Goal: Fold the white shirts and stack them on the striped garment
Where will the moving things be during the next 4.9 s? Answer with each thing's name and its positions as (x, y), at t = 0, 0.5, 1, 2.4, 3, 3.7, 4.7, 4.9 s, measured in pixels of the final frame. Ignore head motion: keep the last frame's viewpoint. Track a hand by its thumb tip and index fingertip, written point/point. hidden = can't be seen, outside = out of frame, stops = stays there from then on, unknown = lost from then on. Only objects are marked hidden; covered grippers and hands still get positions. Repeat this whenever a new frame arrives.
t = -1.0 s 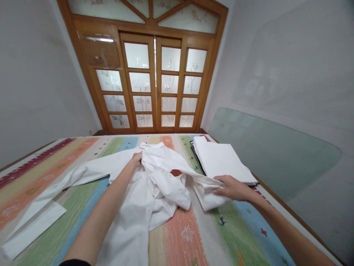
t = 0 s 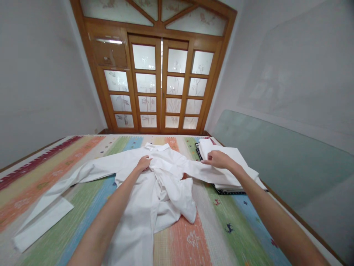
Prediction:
white long-sleeved button-up shirt: (154, 191) (155, 188) (159, 189) (157, 189) (153, 193) (152, 192) (156, 198) (156, 199)
left hand: (153, 159)/(152, 160) (155, 163)/(154, 159) (156, 164)/(157, 159) (153, 164)/(153, 167) (114, 202)/(123, 192) (91, 215)/(98, 204) (81, 250)/(84, 226) (82, 259)/(79, 231)
right hand: (202, 164)/(208, 164) (174, 154)/(176, 153) (178, 150)/(177, 149) (165, 158)/(162, 159) (198, 196)/(188, 186) (195, 186)/(198, 189) (219, 236)/(207, 214) (221, 238)/(209, 217)

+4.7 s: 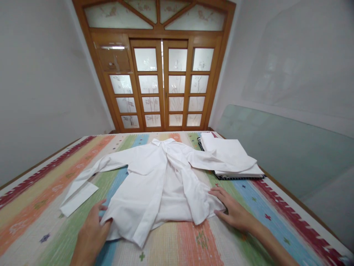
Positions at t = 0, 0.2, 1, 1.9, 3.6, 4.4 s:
white long-sleeved button-up shirt: (163, 182) (163, 182) (165, 184) (165, 190) (164, 183) (162, 181)
left hand: (108, 217)/(108, 201) (109, 222)/(104, 204) (106, 231)/(113, 212) (90, 261)/(103, 249) unknown
right hand: (217, 210)/(208, 194) (219, 211)/(209, 196) (229, 212)/(226, 209) (240, 223)/(236, 224) (188, 157)/(187, 155) (190, 155)/(188, 155)

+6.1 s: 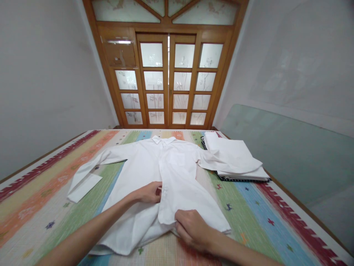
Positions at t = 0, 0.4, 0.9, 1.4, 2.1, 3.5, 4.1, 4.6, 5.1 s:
white long-sleeved button-up shirt: (162, 179) (159, 180) (159, 182) (159, 182) (160, 184) (161, 182) (162, 182) (162, 183) (157, 184)
left hand: (162, 202)/(168, 197) (171, 226)/(167, 231) (154, 195)/(152, 195) (155, 224)/(164, 215) (150, 236)/(159, 230) (126, 156)/(123, 158) (125, 160)/(124, 161) (134, 159)/(130, 158) (128, 161)/(125, 157)
right hand: (178, 226)/(179, 229) (184, 223)/(189, 230) (223, 228)/(205, 208) (224, 226)/(210, 209) (234, 236)/(218, 233) (231, 228)/(224, 218) unknown

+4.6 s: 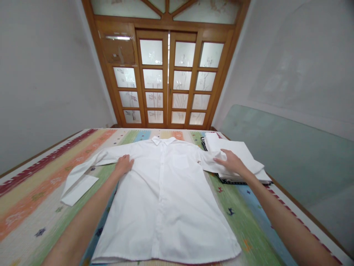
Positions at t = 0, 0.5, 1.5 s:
left hand: (132, 160)/(129, 159) (127, 162)/(123, 158) (120, 190)/(117, 177)
right hand: (215, 158)/(218, 152) (226, 148)/(229, 148) (191, 168)/(192, 162)

